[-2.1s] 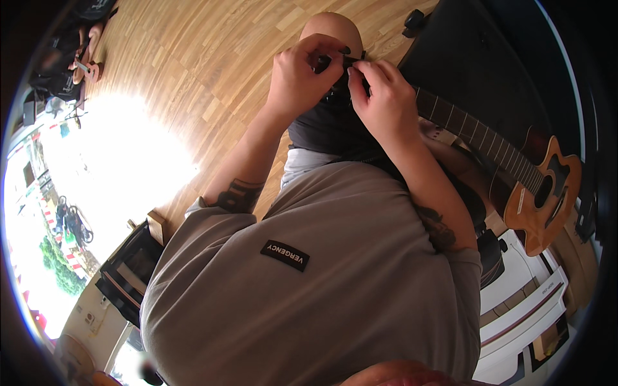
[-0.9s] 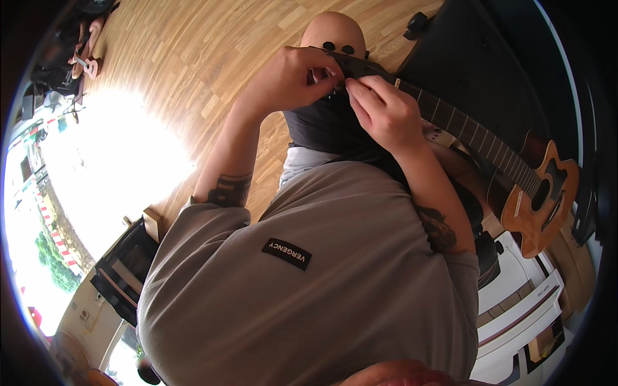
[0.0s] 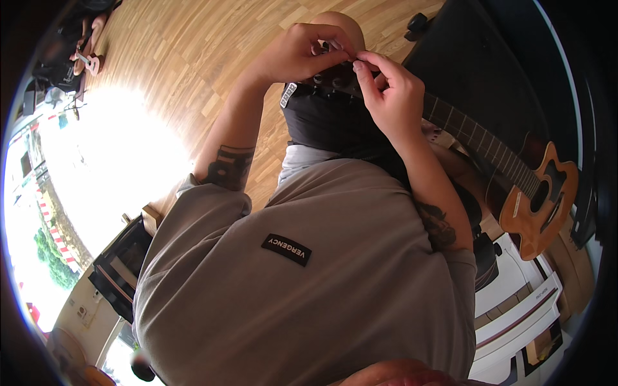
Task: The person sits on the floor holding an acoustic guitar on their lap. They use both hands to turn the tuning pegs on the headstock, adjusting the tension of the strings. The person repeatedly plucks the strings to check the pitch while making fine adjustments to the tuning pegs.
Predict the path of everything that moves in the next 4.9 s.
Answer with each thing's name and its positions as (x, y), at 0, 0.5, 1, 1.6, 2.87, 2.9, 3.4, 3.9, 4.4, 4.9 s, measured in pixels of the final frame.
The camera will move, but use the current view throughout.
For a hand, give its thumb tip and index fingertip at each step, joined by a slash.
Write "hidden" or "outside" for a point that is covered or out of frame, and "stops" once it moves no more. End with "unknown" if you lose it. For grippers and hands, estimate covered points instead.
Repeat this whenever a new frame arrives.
left hand: (344, 56)/(351, 52) (343, 55)/(350, 51) (343, 53)/(349, 48) (342, 53)/(346, 50) (332, 43)/(343, 44) (332, 43)/(344, 45) (334, 47)/(342, 44) (343, 51)/(351, 48) stops
right hand: (359, 62)/(361, 57) (362, 56)/(365, 56) (354, 64)/(361, 62) (355, 61)/(360, 61) (355, 53)/(361, 54) (355, 53)/(361, 53) (361, 53)/(365, 51) (373, 56)/(358, 48) (370, 65)/(355, 57) (357, 82)/(352, 71)

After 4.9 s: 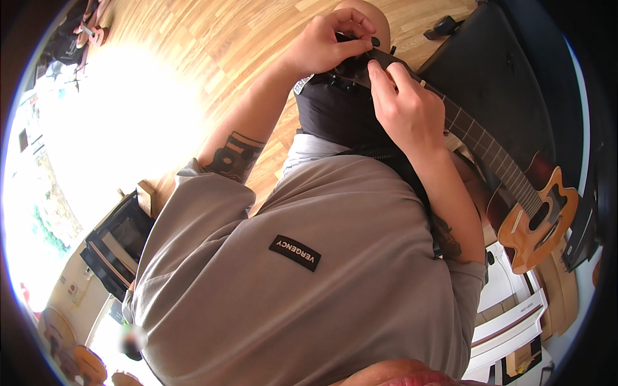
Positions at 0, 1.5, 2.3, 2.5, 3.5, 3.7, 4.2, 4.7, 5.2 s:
left hand: (370, 45)/(371, 32) (354, 45)/(366, 42) (375, 43)/(379, 43) (376, 40)/(379, 44) (372, 40)/(370, 40) (372, 41)/(373, 40) (370, 40)/(377, 44) (367, 38)/(374, 39) (369, 35)/(375, 37)
right hand: (380, 77)/(376, 65) (388, 69)/(388, 64) (387, 79)/(383, 67) (387, 79)/(385, 68) (388, 78)/(386, 75) stops

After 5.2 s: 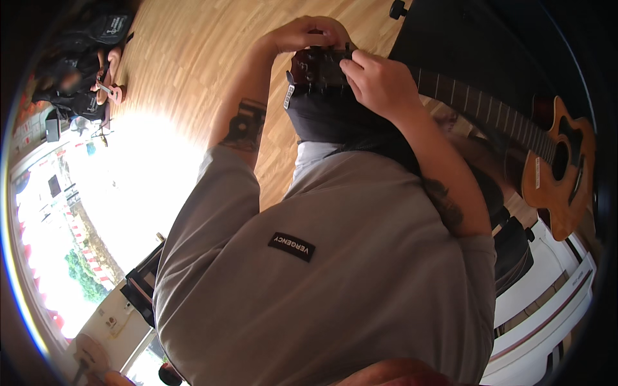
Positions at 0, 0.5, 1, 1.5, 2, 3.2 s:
left hand: (332, 43)/(339, 43) (333, 42)/(335, 44) (332, 46)/(338, 45) (326, 52)/(334, 51) (331, 55)/(333, 49) (345, 46)/(347, 40)
right hand: (353, 72)/(355, 70) (353, 72)/(355, 70) (354, 70)/(353, 68) (345, 66)/(341, 59) (338, 58)/(339, 56) (344, 54)/(339, 48)

